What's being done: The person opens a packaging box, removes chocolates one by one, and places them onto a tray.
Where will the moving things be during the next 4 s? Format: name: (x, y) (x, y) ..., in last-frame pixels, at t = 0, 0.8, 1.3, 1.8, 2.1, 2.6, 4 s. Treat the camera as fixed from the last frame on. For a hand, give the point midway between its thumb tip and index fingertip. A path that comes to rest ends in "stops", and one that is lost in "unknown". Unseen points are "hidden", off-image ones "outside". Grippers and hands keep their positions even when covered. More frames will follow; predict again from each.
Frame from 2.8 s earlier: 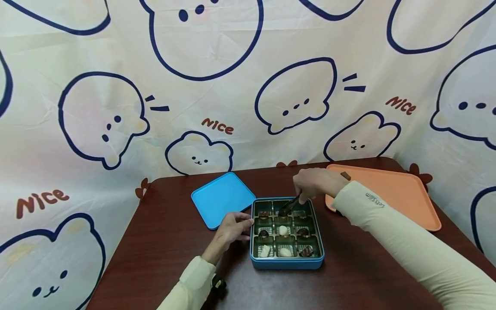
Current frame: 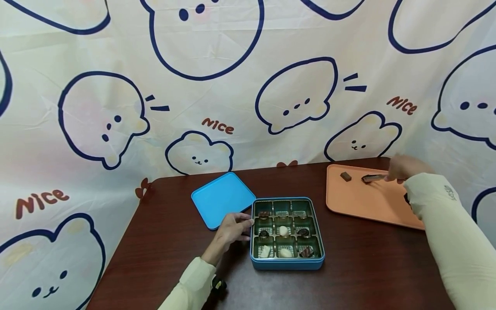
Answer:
metal tongs: (375, 177) (348, 169) (329, 162) (296, 177) (283, 187) (272, 202) (269, 206)

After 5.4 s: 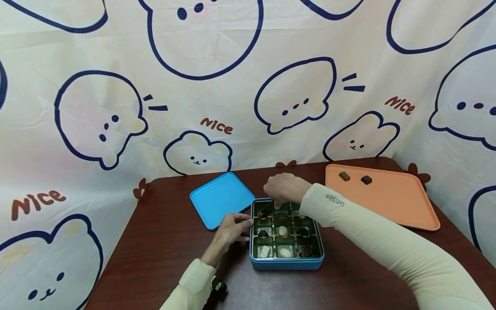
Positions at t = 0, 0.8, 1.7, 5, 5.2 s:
metal tongs: (268, 208) (270, 204) (293, 174) hidden (367, 156)
brown rectangular chocolate: (263, 214) (262, 211) (284, 180) (397, 185) (397, 185)
right hand: (272, 206) (275, 203) (301, 174) unknown

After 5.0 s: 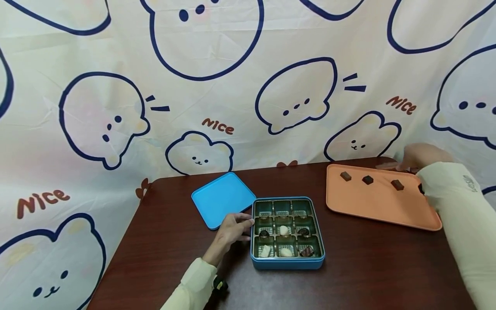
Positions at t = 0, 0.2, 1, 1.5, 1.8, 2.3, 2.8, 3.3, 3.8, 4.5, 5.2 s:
metal tongs: hidden (368, 156) (327, 168) (314, 189) (310, 205) (312, 218) (312, 221) (311, 221) (310, 223) (310, 222) (309, 205)
dark oval chocolate: (303, 232) (303, 232) (303, 232) (303, 232) (303, 232) (303, 232) (303, 232) (303, 232) (303, 232) (302, 231) (298, 215)

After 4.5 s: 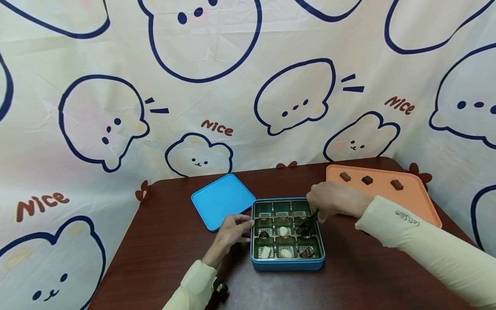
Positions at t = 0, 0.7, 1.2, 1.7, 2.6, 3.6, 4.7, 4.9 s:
metal tongs: (309, 222) (308, 206) (317, 191) (333, 182) (352, 182) (354, 183) (314, 182) (304, 193)
dark oval chocolate: (301, 232) (297, 215) (305, 200) (322, 187) (344, 187) stops
right hand: (315, 219) (319, 208) (326, 192) (342, 183) (360, 183) (360, 185) (322, 187) (312, 198)

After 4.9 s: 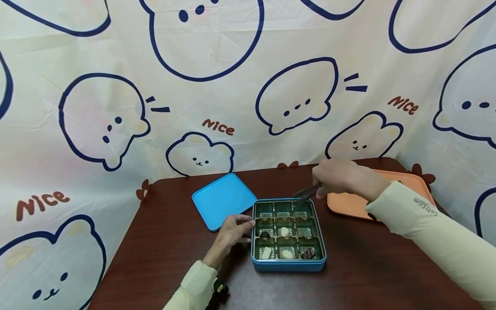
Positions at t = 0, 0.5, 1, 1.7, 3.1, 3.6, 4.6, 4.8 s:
metal tongs: (306, 194) (297, 217) (293, 223) (292, 226) (296, 215) (305, 201) (350, 182) (356, 181)
round white chocolate: (284, 232) (284, 232) (284, 232) (283, 232) (287, 224) (294, 209) (339, 187) (347, 186)
right hand: (314, 198) (303, 214) (302, 219) (297, 222) (304, 215) (314, 203) (359, 185) (365, 182)

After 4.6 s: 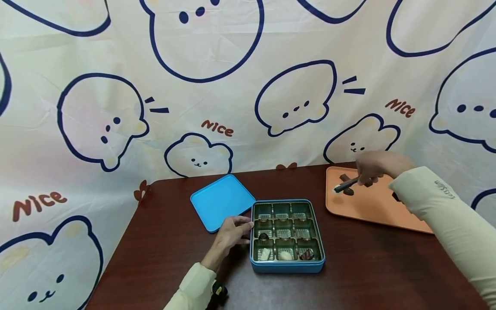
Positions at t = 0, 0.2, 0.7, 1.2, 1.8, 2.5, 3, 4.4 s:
metal tongs: (348, 183) (354, 183) (373, 185) (377, 188) (343, 190) (302, 192) (277, 209) (269, 228)
round white chocolate: (338, 189) (345, 187) (363, 190) (368, 193) stops
right hand: (357, 186) (363, 184) (384, 187) (386, 189) unknown

